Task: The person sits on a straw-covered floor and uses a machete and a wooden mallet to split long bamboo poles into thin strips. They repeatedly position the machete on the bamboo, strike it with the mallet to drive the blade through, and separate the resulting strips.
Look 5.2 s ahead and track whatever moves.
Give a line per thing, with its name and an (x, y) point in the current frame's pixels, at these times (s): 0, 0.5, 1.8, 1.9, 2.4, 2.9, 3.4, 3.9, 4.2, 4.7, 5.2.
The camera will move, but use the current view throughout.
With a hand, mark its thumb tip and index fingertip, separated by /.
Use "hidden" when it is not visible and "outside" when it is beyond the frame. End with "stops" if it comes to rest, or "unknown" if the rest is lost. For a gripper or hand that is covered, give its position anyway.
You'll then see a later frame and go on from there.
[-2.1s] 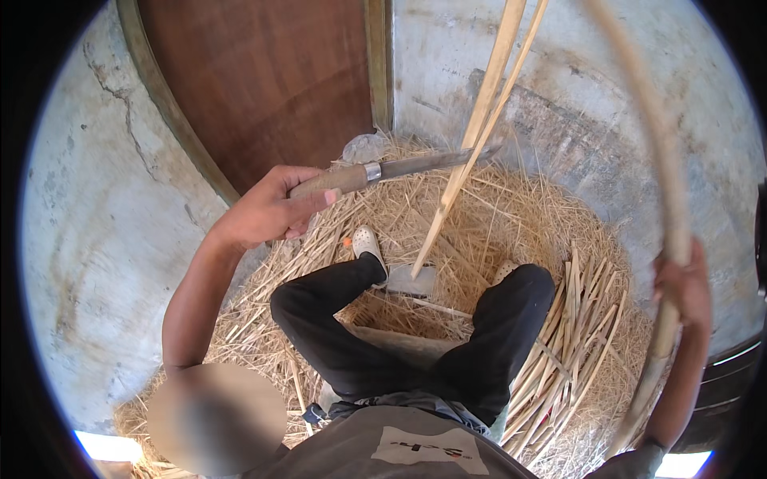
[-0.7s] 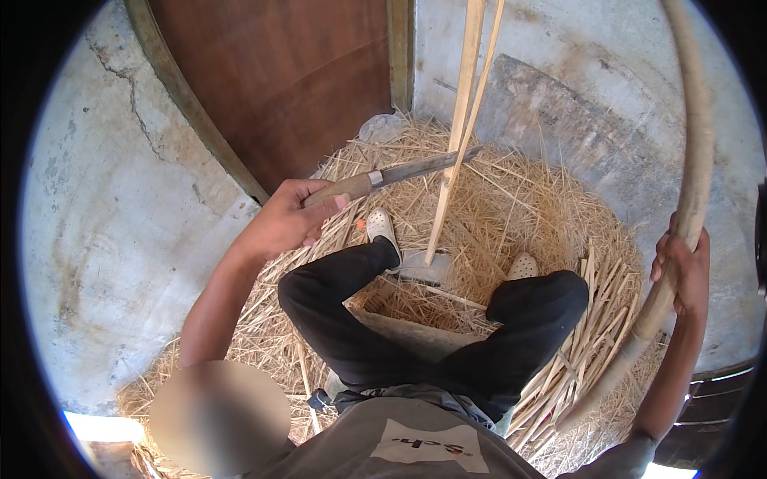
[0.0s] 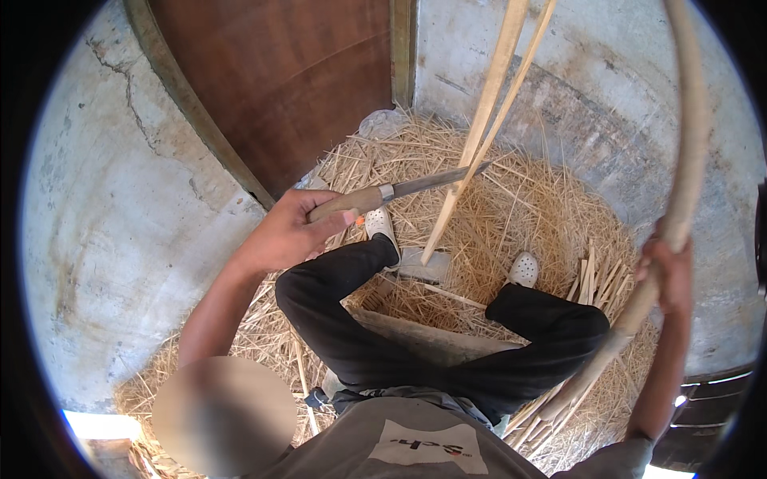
machete: (405, 189) (412, 189) (408, 212) (427, 213) (457, 218) (471, 244) (459, 265) (445, 268) (448, 259) (436, 248) (437, 248)
long wooden stick mallet: (682, 210) (673, 231) (608, 257) (642, 299) hidden hidden hidden hidden hidden hidden hidden
split bamboo length: (484, 126) (494, 131) (443, 112) (434, 113) (450, 117) (454, 119) (431, 114) (417, 119) (428, 126) (439, 138) (443, 152)
left hand: (355, 216)/(355, 211) (363, 215)/(360, 211) (398, 255)/(397, 256) (434, 263)/(433, 258) (479, 268)/(470, 254) (500, 299)/(480, 278) (463, 112)/(398, 61) (437, 37)/(449, 32) (456, 40)/(450, 31) (472, 42)/(455, 33) (502, 60)/(473, 29)
right hand: (647, 239)/(650, 230) (650, 269)/(660, 253) (598, 330)/(605, 316) (621, 337)/(631, 327) (536, 392)/(542, 393) (582, 329)/(588, 320) (458, 313)/(461, 308) (442, 327)/(449, 319) (440, 319)/(448, 312) (425, 285)/(428, 283) (427, 266)/(431, 271)

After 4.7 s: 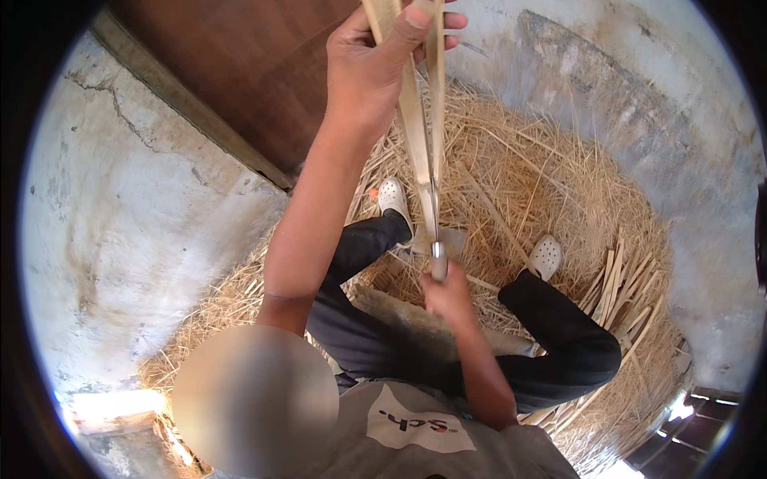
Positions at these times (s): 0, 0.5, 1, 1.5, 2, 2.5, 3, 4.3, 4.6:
machete: (437, 234) (443, 231) (441, 215) (449, 224) (448, 221) (443, 231) (437, 232) (439, 246) (453, 275)
split bamboo length: (419, 114) (431, 129) (404, 130) (435, 122) (445, 130) (418, 130) (431, 135) (431, 156) (391, 125)
left hand: outside (469, 4)/outside (410, 22)/outside (474, 23)/outside (484, 4)/outside outside outside (517, 220)/(542, 154) outside/(417, 10)
right hand: (423, 275)/(427, 271) (431, 251)/(435, 256) (437, 260)/(440, 268) (440, 256)/(443, 265) (438, 251)/(445, 252) (433, 267)/(437, 271) (423, 252)/(427, 252) (452, 269)/(456, 264) (466, 309)/(469, 306)

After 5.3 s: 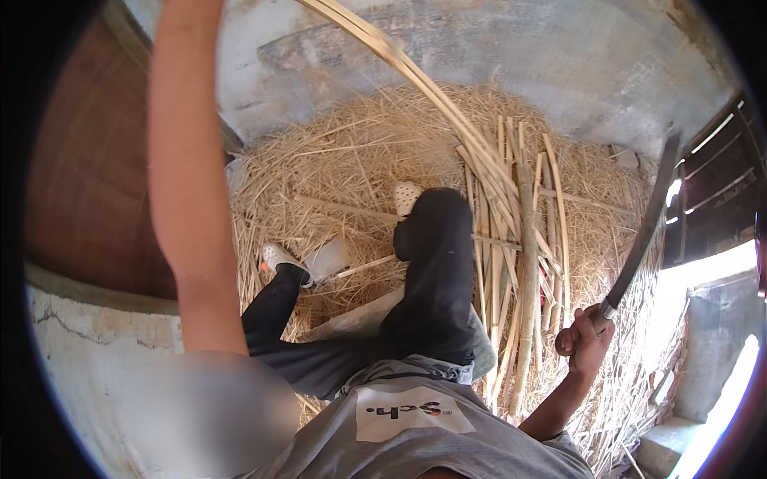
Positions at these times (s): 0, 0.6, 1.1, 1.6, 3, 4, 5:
machete: (630, 266) (580, 269) (348, 163) (219, 253) (236, 238) (258, 251) (242, 254)
split bamboo length: (374, 197) (503, 194) stops
thin bamboo strip: (389, 217) (389, 217) (389, 217) (413, 228) (532, 227) (533, 219) (533, 219)
right hand: (579, 312)/(584, 318) (543, 315)/(547, 324) (368, 241)/(382, 207) (430, 231)/(436, 219) (544, 300)/(546, 303) (524, 329)/(528, 333) (545, 328)/(553, 325)

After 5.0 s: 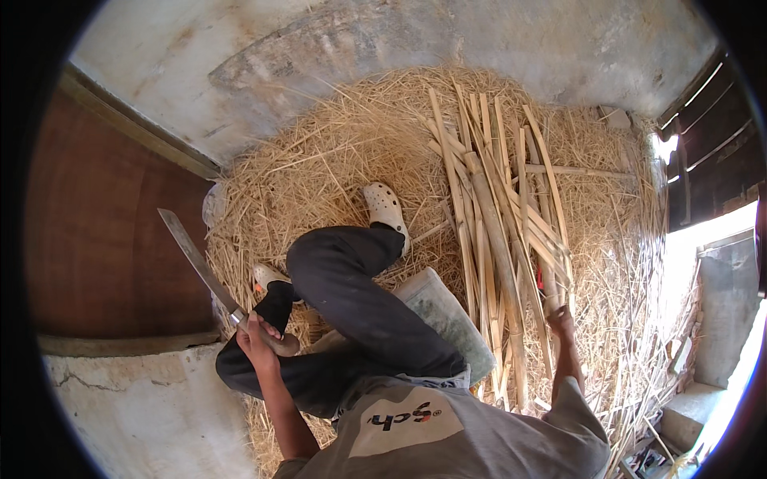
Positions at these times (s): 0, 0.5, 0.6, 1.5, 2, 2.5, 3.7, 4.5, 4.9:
machete: (219, 291) (223, 261) (227, 266) (184, 339) (189, 358) (181, 364) (84, 226) (99, 179) (123, 205)
round bamboo pole: (545, 239) (614, 254) (659, 277) (495, 18) (222, 67) (237, 160) (247, 227) (235, 210) (239, 204)
left hand: (249, 313)/(259, 319) (260, 296)/(266, 300) (263, 298)/(267, 301) (221, 352)/(228, 357) (229, 378)/(235, 383) (223, 380)/(229, 386) (109, 240)/(121, 232) (128, 234)/(117, 216) (155, 201)/(152, 203)
right hand: (550, 312)/(558, 308) (669, 304)/(676, 280) (703, 311)/(711, 281) (388, 181)/(402, 148) (110, 186)/(121, 153) (149, 226)/(153, 202) (179, 262)/(157, 223) (153, 252)/(155, 231) (169, 263)/(176, 251)

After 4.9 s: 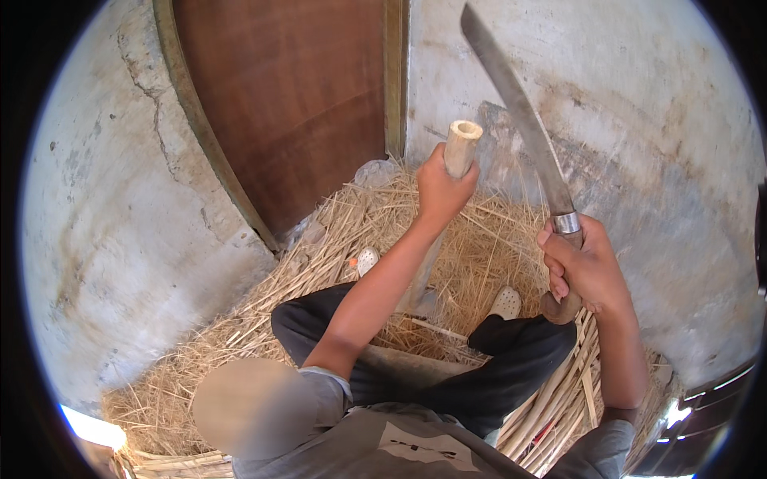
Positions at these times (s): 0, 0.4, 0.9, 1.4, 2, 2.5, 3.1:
machete: (549, 174) (538, 197) (652, 130) (531, 193) (429, 129) (388, 115) (449, 126)
long wooden stick mallet: hidden hidden hidden hidden hidden (545, 394) (581, 386)
round bamboo pole: (441, 210) (447, 216) (446, 210) (450, 219) (459, 206) (456, 207) (481, 215)
left hand: (472, 160)/(461, 154) (478, 165)/(466, 160) (476, 166)/(464, 160) (481, 176)/(458, 152) (378, 214)/(376, 183) (320, 165)/(311, 157) (387, 158)/(375, 143)
right hand: (542, 238)/(547, 238) (547, 260)/(553, 268) (623, 191)/(617, 213) (540, 244)/(546, 254) (562, 231)/(566, 217) (506, 426)/(529, 425) (567, 406)/(585, 400)

